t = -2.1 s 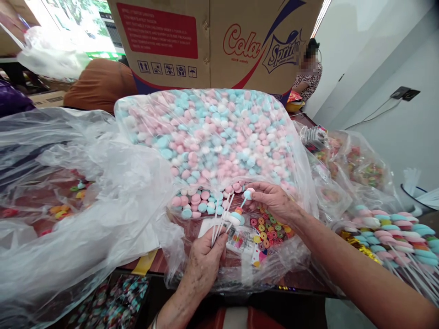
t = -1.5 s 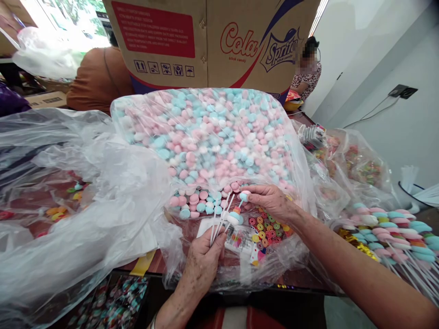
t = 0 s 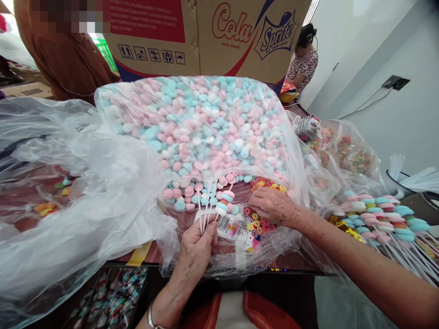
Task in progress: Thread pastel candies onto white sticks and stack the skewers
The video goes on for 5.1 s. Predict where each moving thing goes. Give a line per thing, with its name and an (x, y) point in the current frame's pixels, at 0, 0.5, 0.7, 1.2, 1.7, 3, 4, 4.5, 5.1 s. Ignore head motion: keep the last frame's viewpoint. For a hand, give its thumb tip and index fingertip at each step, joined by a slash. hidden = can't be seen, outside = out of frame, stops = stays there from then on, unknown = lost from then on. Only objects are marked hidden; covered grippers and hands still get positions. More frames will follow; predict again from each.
bunch of white sticks: (205, 212) (207, 215) (218, 214) (220, 216) (216, 218) (207, 214) (218, 216) (212, 214) (212, 216)
pastel candy skewer: (222, 208) (224, 207) (230, 213) (233, 213) (231, 214) (225, 207) (232, 214) stops
blue, white and pink marshmallow: (228, 196) (231, 197) (237, 202) (239, 203) (237, 204) (231, 196) (239, 203) (236, 200) (237, 206)
red gummy ring: hidden hidden (251, 191) (248, 190) (250, 182) hidden hidden hidden hidden
left hand: (218, 221)/(219, 220) (219, 223)/(221, 225) (222, 225)/(225, 230) (224, 226)/(228, 233) (222, 226)/(226, 235) (218, 221)/(220, 223) (223, 226)/(226, 234) (221, 224)/(223, 231) (222, 225)/(223, 232)
right hand: (252, 205)/(253, 210) (248, 206)/(245, 210) (250, 191)/(247, 190) (249, 192)/(246, 189) (248, 184)/(248, 182) (261, 200)/(259, 203) (246, 195)/(241, 196) (246, 190)/(242, 186) (240, 203)/(235, 201)

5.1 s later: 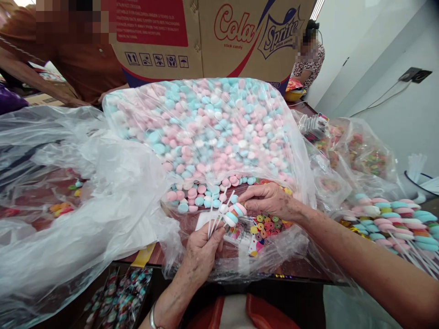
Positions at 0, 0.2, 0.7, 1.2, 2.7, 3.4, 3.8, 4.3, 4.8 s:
bunch of white sticks: (215, 218) (209, 215) (198, 215) (198, 215) (211, 218) stops
pastel candy skewer: (231, 218) (226, 216) (218, 209) (218, 210) (228, 213) stops
blue, white and pink marshmallow: (239, 209) (232, 207) (222, 197) (223, 198) (235, 202) stops
blue, white and pink marshmallow: hidden hidden hidden (235, 193) (245, 185) (239, 189) (243, 187) (247, 185) (241, 189)
left hand: (224, 228)/(226, 236) (221, 226)/(222, 231) (214, 222)/(215, 223) (214, 222)/(215, 225) (221, 226)/(223, 231) stops
right hand: (243, 206)/(238, 204) (235, 206)/(228, 202) (232, 211)/(230, 211) (236, 195)/(233, 197) (245, 183)/(245, 181) (241, 188)/(235, 181) (244, 185)/(238, 180) (243, 185)/(241, 179) (241, 191)/(234, 182)

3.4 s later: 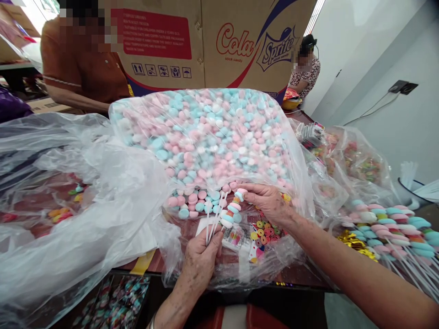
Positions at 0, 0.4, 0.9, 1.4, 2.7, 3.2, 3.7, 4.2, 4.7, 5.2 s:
bunch of white sticks: (212, 224) (210, 224) (210, 224) (213, 224) hidden (202, 217) (202, 222) (203, 222) (204, 221) (208, 226)
pastel candy skewer: (228, 219) (227, 219) (227, 218) (229, 219) (379, 201) hidden hidden hidden hidden hidden
blue, white and pink marshmallow: (240, 195) (243, 193) (247, 191) (242, 195) (368, 175) hidden hidden hidden hidden hidden
white skewer stick: hidden hidden hidden hidden hidden hidden (222, 207) (223, 206) (225, 205) (232, 209)
right hand: (242, 194)/(235, 187) (244, 191)/(238, 186) (244, 190)/(241, 185) (241, 197)/(234, 187) (367, 184)/(347, 170) (361, 192)/(349, 193) (253, 201)/(246, 202) (243, 219)/(238, 224) (246, 219)/(242, 222) (244, 217)/(241, 218)

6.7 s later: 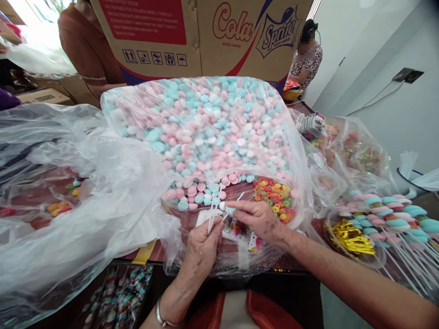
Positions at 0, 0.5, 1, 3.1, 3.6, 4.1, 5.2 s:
bunch of white sticks: (211, 218) (207, 215) (206, 214) (194, 213) (198, 214) (215, 214) (208, 214)
white skewer stick: (235, 203) (229, 196) (229, 196) (217, 198) (220, 198) (233, 203) (226, 205)
blue marshmallow: (230, 210) (224, 208) (224, 208) (214, 206) (217, 206) (229, 211) (223, 212)
yellow gummy ring: hidden hidden hidden (218, 190) (221, 190) (237, 197) (226, 205)
white and pink marshmallow: (224, 205) (224, 205) (224, 205) (224, 205) (232, 197) (243, 185) (228, 199)
left hand: (222, 223)/(226, 230) (219, 221)/(222, 227) (220, 221)/(222, 227) (212, 218)/(214, 222) (215, 218)/(216, 223) (223, 222)/(225, 231) (220, 220)/(221, 226)
right hand: (231, 215)/(222, 206) (261, 214)/(260, 218) (265, 208)/(267, 214) (223, 195)/(222, 197) (225, 208)/(221, 210) (242, 184)/(242, 181) (234, 201)/(222, 193)

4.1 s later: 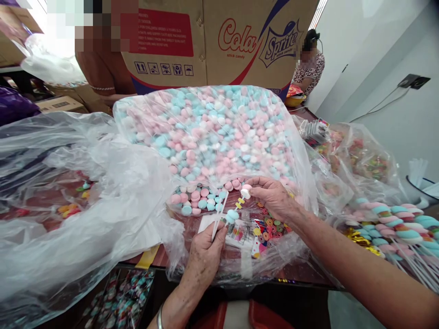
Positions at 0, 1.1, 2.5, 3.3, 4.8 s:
bunch of white sticks: (218, 219) (211, 219) (213, 221) (225, 222) (206, 220)
white skewer stick: (237, 208) (229, 211) (232, 210) (238, 215) (225, 211)
blue marshmallow: (232, 217) (226, 218) (229, 217) (234, 221) (222, 218)
yellow gummy ring: (240, 203) (230, 210) (232, 209) (239, 214) (225, 211)
white and pink marshmallow: (246, 191) (231, 204) (235, 203) (242, 207) (227, 204)
orange gummy ring: hidden hidden hidden (249, 199) (229, 197)
right hand: (246, 190)/(246, 187) (237, 206)/(225, 198) (261, 205)/(257, 207) (251, 200)/(248, 196) (237, 188)/(229, 185)

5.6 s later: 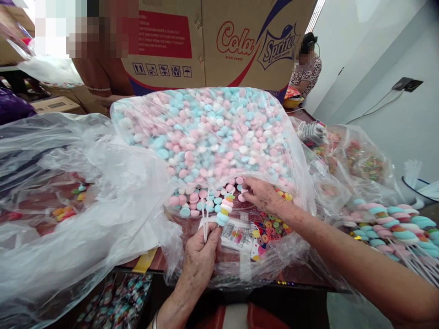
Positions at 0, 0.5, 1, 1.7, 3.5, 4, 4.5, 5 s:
bunch of white sticks: (206, 222) (208, 223) (217, 222) (218, 222) (215, 211) (226, 215) (282, 252) (211, 216)
white skewer stick: (224, 212) (227, 213) (232, 215) (233, 215) hidden hidden hidden hidden
yellow gummy ring: (224, 212) (227, 213) (232, 215) (233, 215) hidden hidden hidden hidden
white and pink marshmallow: (227, 206) (230, 207) (236, 209) (236, 210) hidden hidden hidden hidden
orange gummy ring: (230, 198) (233, 200) (240, 202) (238, 204) hidden hidden hidden hidden
left hand: (220, 228)/(219, 242) (221, 230)/(221, 243) (225, 231)/(224, 245) (225, 231)/(225, 244) (223, 223)/(227, 230) (227, 232)/(233, 245) (256, 264)/(250, 267) (214, 225)/(226, 230)
right hand: (246, 192)/(244, 193) (245, 197)/(241, 200) (245, 195)/(247, 193) (243, 201)/(239, 198) (391, 193)/(377, 181) (222, 213)/(215, 211) (241, 205)/(233, 204) (249, 194)/(246, 199)

